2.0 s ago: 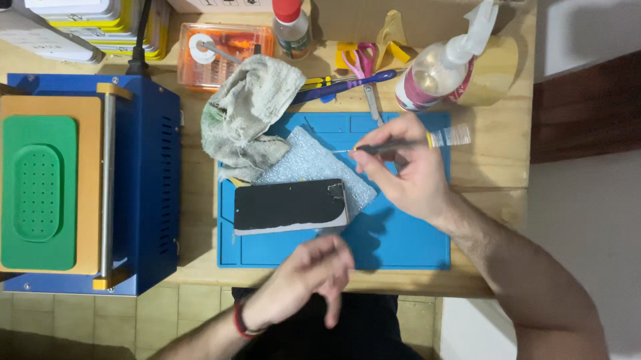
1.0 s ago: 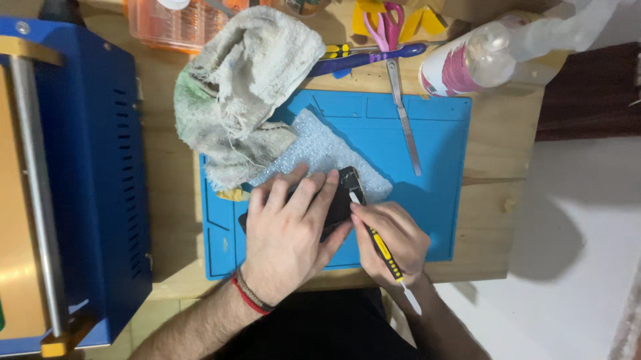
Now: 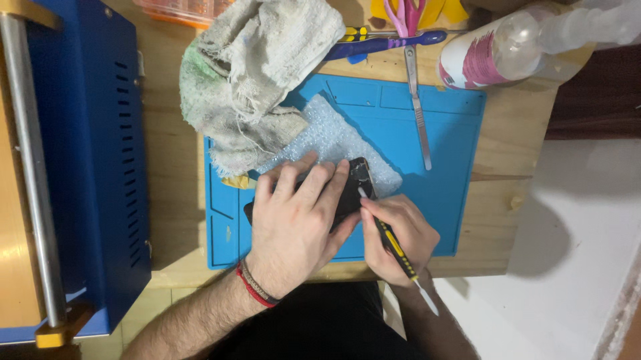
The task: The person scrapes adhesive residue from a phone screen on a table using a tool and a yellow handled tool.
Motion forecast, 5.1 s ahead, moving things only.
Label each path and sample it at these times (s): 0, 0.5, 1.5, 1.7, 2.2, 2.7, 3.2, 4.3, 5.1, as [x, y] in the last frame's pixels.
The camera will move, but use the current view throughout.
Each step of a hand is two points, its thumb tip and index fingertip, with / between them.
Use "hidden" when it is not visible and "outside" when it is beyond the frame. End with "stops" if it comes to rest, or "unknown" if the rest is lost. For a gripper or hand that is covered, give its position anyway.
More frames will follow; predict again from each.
yellow and black pry tool: [396, 248] [396, 244] [410, 240] [419, 238] [424, 232] [421, 236] [411, 239] [393, 244] [398, 236]
left hand: [362, 211]/[344, 162] [362, 211]/[344, 161] [362, 214]/[353, 192] [373, 225]/[353, 186] [369, 213]/[353, 198] [366, 211]/[352, 192] [364, 210]/[353, 194] [359, 209]/[352, 196] [358, 210]/[350, 202]
right hand: [365, 206]/[364, 205] [368, 202]/[364, 199] [389, 217]/[389, 199] [394, 214]/[382, 205] [407, 217]/[404, 184] [392, 202]/[388, 201] [379, 198]/[385, 205] [375, 199]/[367, 206] [376, 195]/[368, 202]

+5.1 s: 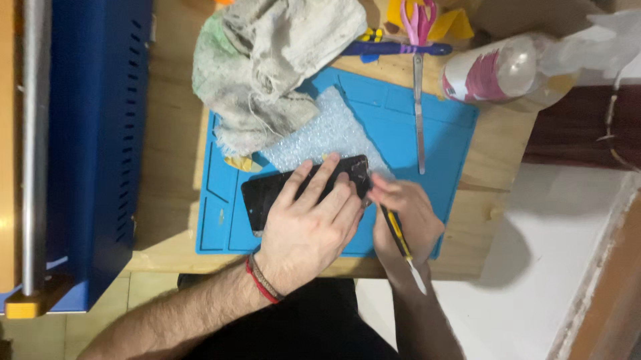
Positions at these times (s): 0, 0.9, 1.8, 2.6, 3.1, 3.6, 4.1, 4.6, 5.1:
black phone screen: [306, 193] [310, 178] stops
yellow and black pry tool: [397, 232] [437, 142] [426, 141] stops
left hand: [360, 204]/[352, 196] [342, 210]/[353, 192] [353, 213]/[362, 195] stops
right hand: [379, 191]/[370, 197] [385, 156]/[409, 142] [382, 161]/[398, 153] [378, 159]/[392, 152] [380, 157]/[394, 151] [380, 160]/[394, 154] [380, 163]/[394, 156] stops

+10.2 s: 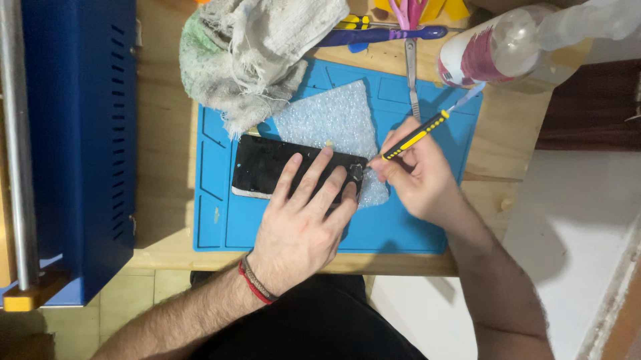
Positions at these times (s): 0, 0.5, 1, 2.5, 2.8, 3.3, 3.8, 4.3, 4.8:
yellow and black pry tool: [415, 136] [417, 136] [412, 140] [415, 133] [414, 133] [415, 111] [405, 106] [394, 113] [394, 115]
left hand: [344, 209]/[352, 190] [345, 210]/[352, 189] [343, 207]/[352, 190] [345, 206]/[353, 189] [343, 207]/[353, 188] [360, 215]/[352, 192] [357, 208]/[354, 190] stops
right hand: [374, 161]/[390, 154] [375, 160]/[391, 155] [373, 165]/[386, 160] [370, 153]/[386, 149] [371, 153]/[384, 148] [376, 150]/[390, 130] [366, 140]/[387, 122] [358, 150]/[380, 131] [356, 151]/[378, 130]

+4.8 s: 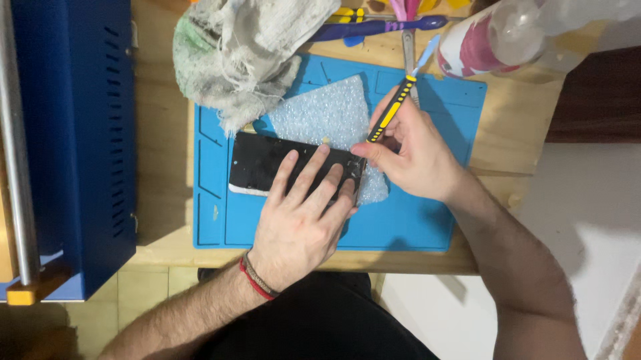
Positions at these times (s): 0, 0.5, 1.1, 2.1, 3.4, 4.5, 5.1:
yellow and black pry tool: [392, 110] [393, 112] [394, 109] [387, 109] [386, 110] [380, 120] [386, 112]
right hand: [354, 147]/[375, 126] [357, 150]/[378, 128] [358, 149]/[378, 127] [350, 148]/[374, 127] [353, 152]/[371, 135] [351, 158]/[368, 145] [351, 149]/[369, 133]

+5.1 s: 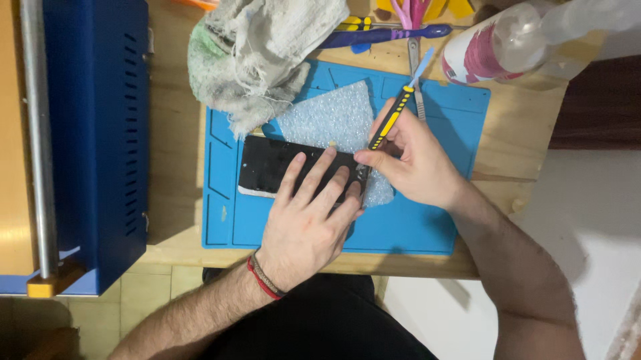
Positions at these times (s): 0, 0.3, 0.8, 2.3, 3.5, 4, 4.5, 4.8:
yellow and black pry tool: [392, 118] [393, 116] [392, 116] [404, 115] [398, 119] [397, 120] [401, 122] [406, 116]
right hand: [357, 153]/[375, 138] [359, 151]/[376, 136] [358, 152]/[377, 136] [366, 147]/[385, 128] [365, 154]/[382, 139] [361, 155]/[381, 142] [365, 154]/[383, 144] [369, 151]/[386, 133]

